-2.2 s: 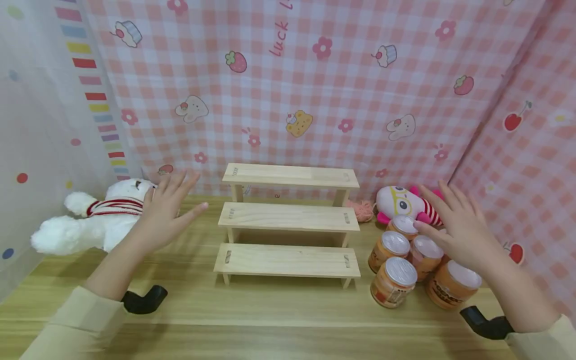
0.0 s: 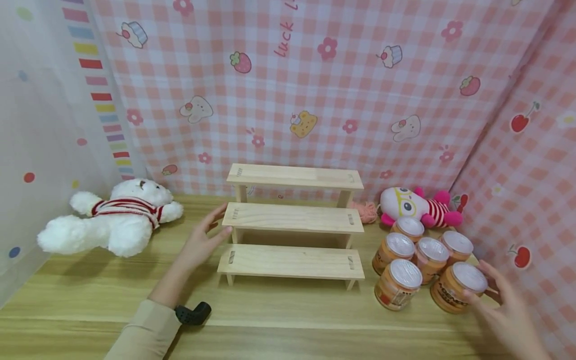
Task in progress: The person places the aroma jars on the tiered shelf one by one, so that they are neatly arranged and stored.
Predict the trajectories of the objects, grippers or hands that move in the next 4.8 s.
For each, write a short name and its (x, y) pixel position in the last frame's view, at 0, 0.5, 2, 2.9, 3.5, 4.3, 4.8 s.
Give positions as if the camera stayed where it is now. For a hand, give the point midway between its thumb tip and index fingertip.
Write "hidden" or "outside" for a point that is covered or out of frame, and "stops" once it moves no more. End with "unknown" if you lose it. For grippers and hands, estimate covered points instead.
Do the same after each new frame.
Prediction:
orange aroma jar with white lid: (458, 287) (459, 288) (475, 271) (432, 228) (375, 200) (313, 172) (289, 165)
right hand: (461, 271) (457, 273) (474, 257) (432, 216) (375, 186) (313, 159) (288, 152)

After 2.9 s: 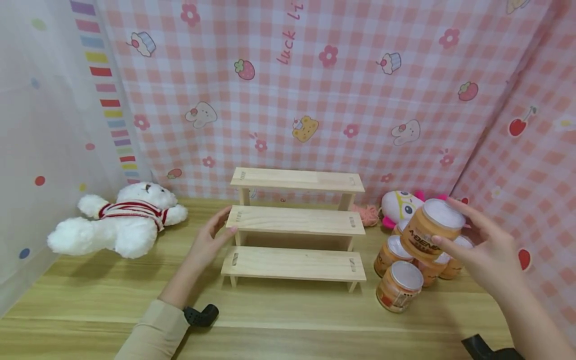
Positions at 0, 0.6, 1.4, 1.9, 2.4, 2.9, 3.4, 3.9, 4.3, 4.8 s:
orange aroma jar with white lid: (431, 229) (375, 201) (315, 175) (291, 168) (281, 162) stops
right hand: (432, 217) (375, 188) (315, 163) (290, 156) (280, 151) (278, 149) (288, 151) (320, 181) (352, 210) (384, 244)

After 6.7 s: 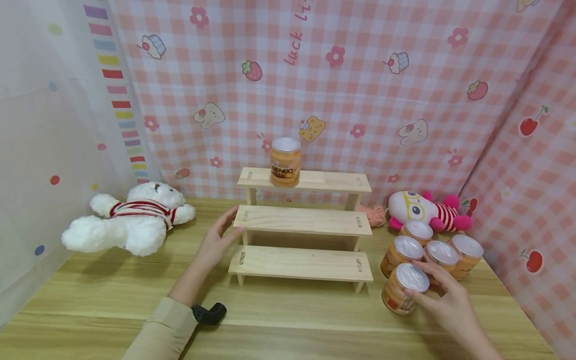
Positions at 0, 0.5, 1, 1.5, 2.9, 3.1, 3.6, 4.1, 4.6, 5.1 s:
orange aroma jar with white lid: (404, 289) (408, 274) (398, 239) (373, 203) (327, 164) stops
right hand: (402, 272) (406, 257) (397, 223) (373, 186) (324, 147) (323, 147) (325, 146) (339, 159) (368, 185) (410, 210)

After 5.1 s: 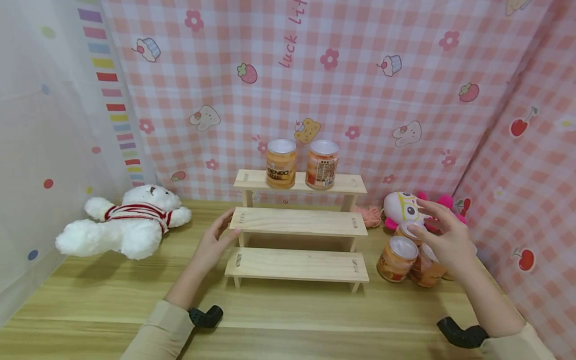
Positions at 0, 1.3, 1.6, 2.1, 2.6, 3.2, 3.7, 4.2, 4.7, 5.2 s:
orange aroma jar with white lid: hidden (457, 257) (459, 257) (469, 253) (476, 240) (456, 218) (408, 208) (352, 206) (309, 208) (285, 206)
right hand: (404, 211) (450, 239) (451, 239) (463, 236) (475, 224) (453, 202) (406, 192) (352, 191) (308, 193) (283, 191)

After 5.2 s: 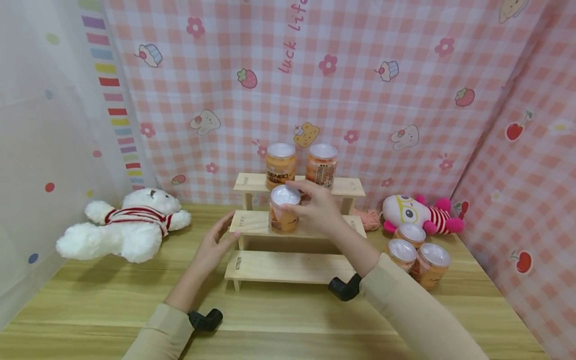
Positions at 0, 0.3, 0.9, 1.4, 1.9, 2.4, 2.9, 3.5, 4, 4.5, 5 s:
orange aroma jar with white lid: (430, 266) (430, 266) (430, 266) (430, 266) (430, 266) (430, 266) (430, 266) (429, 266) (434, 268) (446, 260) (445, 247)
right hand: (282, 194) (278, 192) (285, 191) (323, 210) (374, 229) (413, 238) (423, 245) (423, 248) (428, 249) (440, 242) (436, 229)

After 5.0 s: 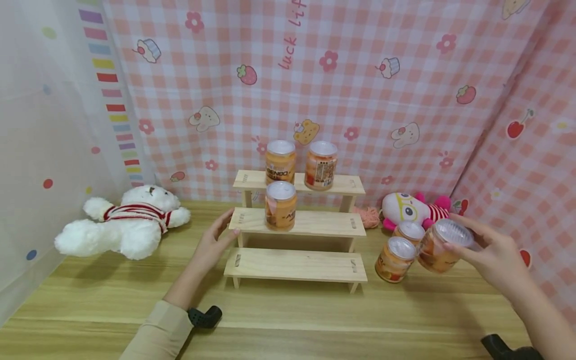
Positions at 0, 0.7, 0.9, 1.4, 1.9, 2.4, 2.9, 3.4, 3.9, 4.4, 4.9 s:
orange aroma jar with white lid: (445, 246) (390, 219) (372, 215) (339, 209) (323, 209) stops
right hand: (436, 227) (386, 202) (367, 198) (334, 192) (317, 192) (317, 191) (348, 200) (391, 212) (407, 222) (404, 227) (405, 227)

